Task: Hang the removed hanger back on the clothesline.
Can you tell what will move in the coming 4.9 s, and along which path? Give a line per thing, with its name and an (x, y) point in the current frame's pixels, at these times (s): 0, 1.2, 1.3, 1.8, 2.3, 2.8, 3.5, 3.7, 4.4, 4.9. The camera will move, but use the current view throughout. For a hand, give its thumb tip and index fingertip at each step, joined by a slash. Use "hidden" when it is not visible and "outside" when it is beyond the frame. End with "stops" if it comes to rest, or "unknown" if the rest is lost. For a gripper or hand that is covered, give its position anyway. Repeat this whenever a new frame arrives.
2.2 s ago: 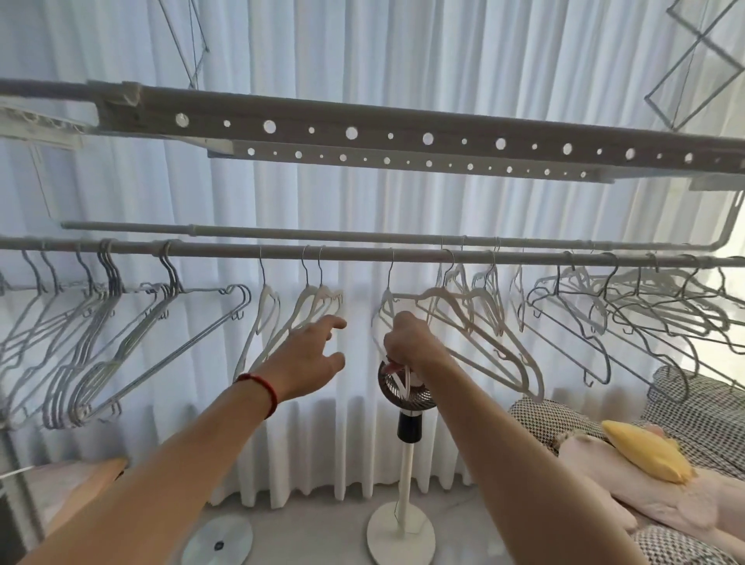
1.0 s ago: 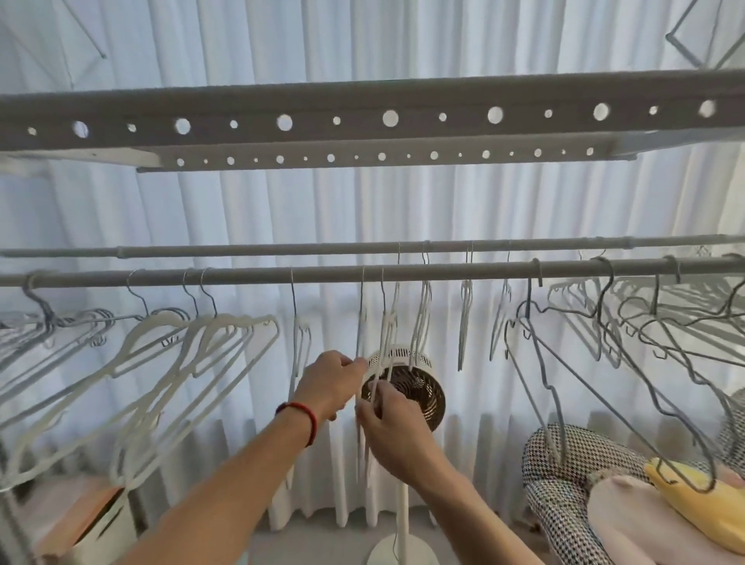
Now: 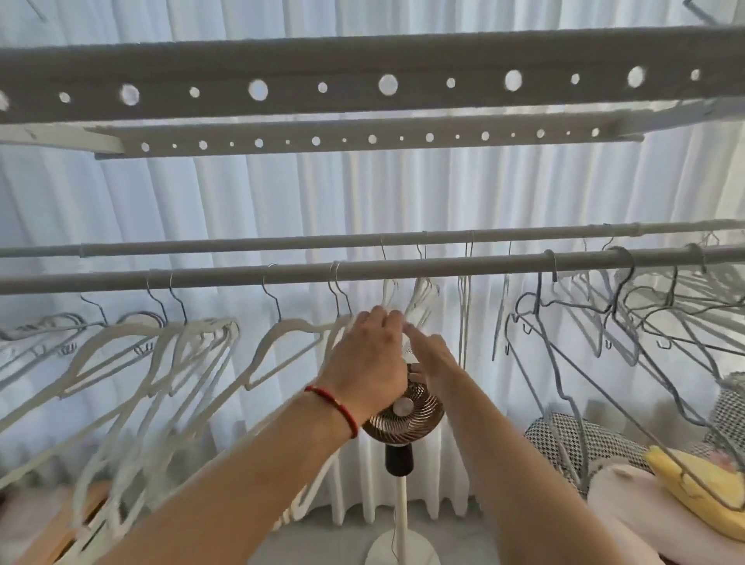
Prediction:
white plastic hanger: (413, 320) (441, 411) (437, 436) (473, 553) (479, 557) outside outside (97, 513) (207, 396) (201, 374)
left hand: (397, 343)/(405, 310) (431, 380)/(432, 375) (433, 389)/(433, 401) (439, 411)/(446, 421) (420, 476)/(418, 464) outside (67, 562)/outside (59, 454)/(58, 472) (188, 355)/(196, 352) (405, 328)/(408, 316)
right hand: (397, 319)/(413, 341) (429, 426)/(434, 446) (430, 467)/(434, 489) outside outside outside/(434, 545) (302, 428)/(277, 428) (318, 418)/(291, 425) (379, 387)/(363, 382) (428, 304)/(463, 308)

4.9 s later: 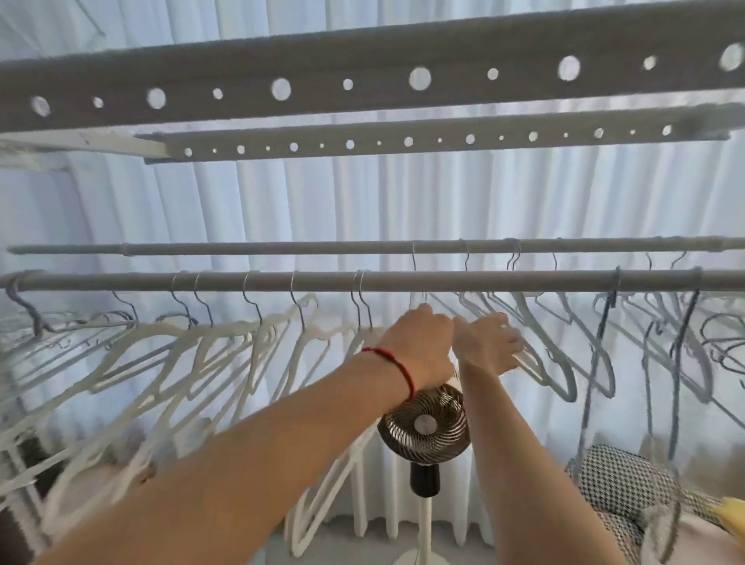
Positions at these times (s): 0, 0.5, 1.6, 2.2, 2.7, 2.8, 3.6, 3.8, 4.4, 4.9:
pair of white plastic hangers: (338, 448) (338, 448) (330, 362) (326, 379) (330, 410) stops
pair of white plastic hangers: hidden (433, 337) (461, 321) (466, 371) (487, 564) outside outside outside outside (427, 405)
left hand: (434, 346)/(438, 333) (425, 313)/(418, 312) (433, 334)/(405, 346) (430, 321)/(423, 321) (454, 394)/(461, 429) (458, 424)/(469, 449) (517, 548)/(520, 548) (506, 548)/(506, 551) (412, 434)/(414, 424) (350, 410)/(356, 398)
right hand: (463, 319)/(502, 325) (441, 312)/(443, 313) (446, 295)/(450, 304) (450, 338)/(454, 366) (455, 536)/(465, 564) outside outside outside (444, 540)/outside (383, 352)/(412, 414)

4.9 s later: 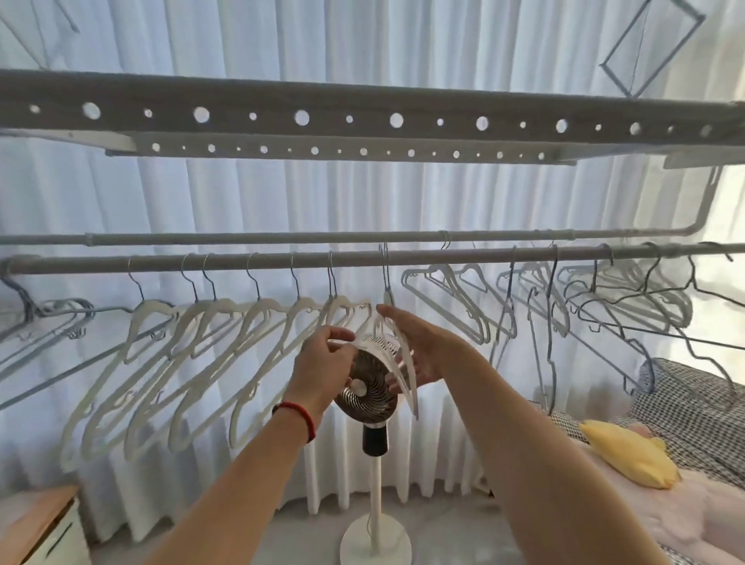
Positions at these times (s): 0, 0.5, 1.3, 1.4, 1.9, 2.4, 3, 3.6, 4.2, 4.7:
gray wire hanger: hidden hidden (540, 309) (537, 313) (524, 447) outside outside outside outside hidden
left hand: (351, 345)/(356, 336) (468, 295)/(469, 285) (524, 309)/(511, 319) (523, 315)/(508, 331) (486, 439)/(481, 447) outside outside outside (82, 404)/(100, 389) (579, 377)/(592, 370)
right hand: (371, 305)/(387, 355) (488, 315)/(485, 302) (556, 337)/(558, 311) (556, 342)/(556, 320) (561, 398)/(544, 394) outside outside outside/(15, 373) (93, 388)/(120, 365) (597, 411)/(569, 385)

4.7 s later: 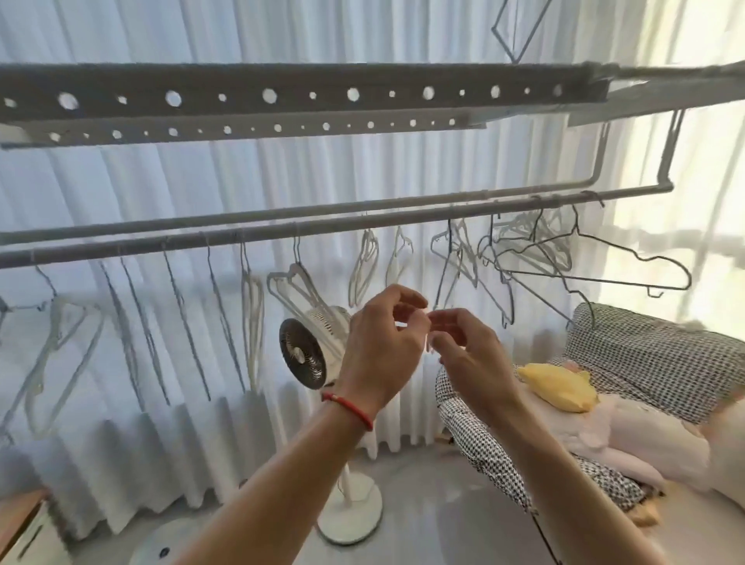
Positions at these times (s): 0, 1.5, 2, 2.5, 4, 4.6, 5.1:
white wire hanger: (448, 274) (464, 281) (490, 314) (434, 429) outside outside outside
white wire hanger: (495, 280) (556, 247) (555, 263) (566, 433) outside outside outside
left hand: (419, 309)/(430, 302) (472, 287)/(454, 295) (489, 329)/(475, 333) (433, 491)/(428, 478) outside outside outside
right hand: (434, 334)/(423, 318) (539, 270)/(521, 295) (525, 259)/(519, 278) (547, 429)/(549, 468) outside outside outside

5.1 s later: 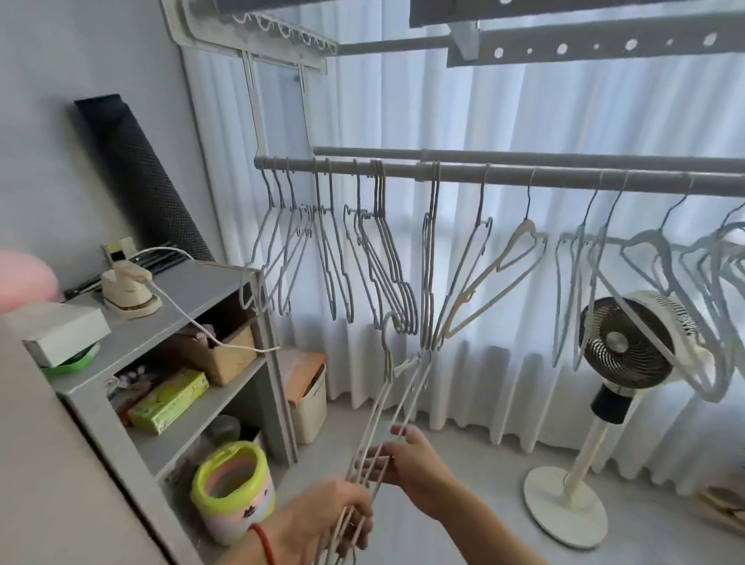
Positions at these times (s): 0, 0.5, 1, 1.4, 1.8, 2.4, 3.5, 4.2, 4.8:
white wire hanger: (367, 448) (335, 446) (358, 400) (427, 321) (462, 227) (432, 273) outside hidden hidden
white wire hanger: (393, 443) (358, 451) (384, 411) (448, 337) (469, 241) (438, 280) outside hidden hidden
bunch of gray wire hangers: (428, 280) (428, 280) (455, 287) (503, 291) (502, 296) (506, 292) outside hidden hidden
left hand: (370, 515)/(377, 505) (322, 493)/(311, 490) (359, 405)/(350, 430) (422, 326)/(411, 364) (451, 231)/(439, 274) (447, 270)/(423, 304) outside outside outside
right hand: (387, 452)/(386, 433) (443, 265)/(438, 252) (450, 257)/(449, 276) (495, 264)/(487, 275) (496, 263)/(489, 278) (496, 264)/(487, 280) outside outside outside

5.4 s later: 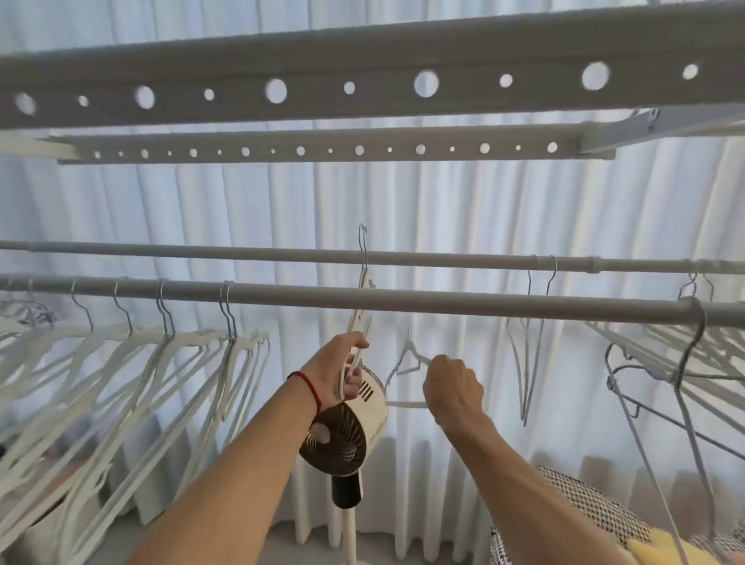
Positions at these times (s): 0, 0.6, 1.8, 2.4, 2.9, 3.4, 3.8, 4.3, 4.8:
pair of white plastic hangers: (356, 338) (347, 498) outside (213, 557) (307, 427) (276, 454) (303, 399) stops
white plastic hanger: (413, 379) outside outside outside (320, 435) (284, 460) (319, 404) stops
white plastic hanger: (518, 355) (518, 355) (518, 355) (518, 355) (518, 355) (518, 355) (518, 355) (528, 371) (493, 342)
white plastic hanger: (534, 361) (534, 361) (534, 361) (534, 361) (534, 361) (534, 361) (534, 361) (548, 374) (576, 361)
left hand: (369, 347)/(364, 361) outside unknown
right hand: (445, 376)/(435, 378) (453, 547)/outside outside outside outside (486, 463)/(479, 443) (546, 404)/(555, 404) (541, 360)/(532, 393) (563, 343)/(559, 370)

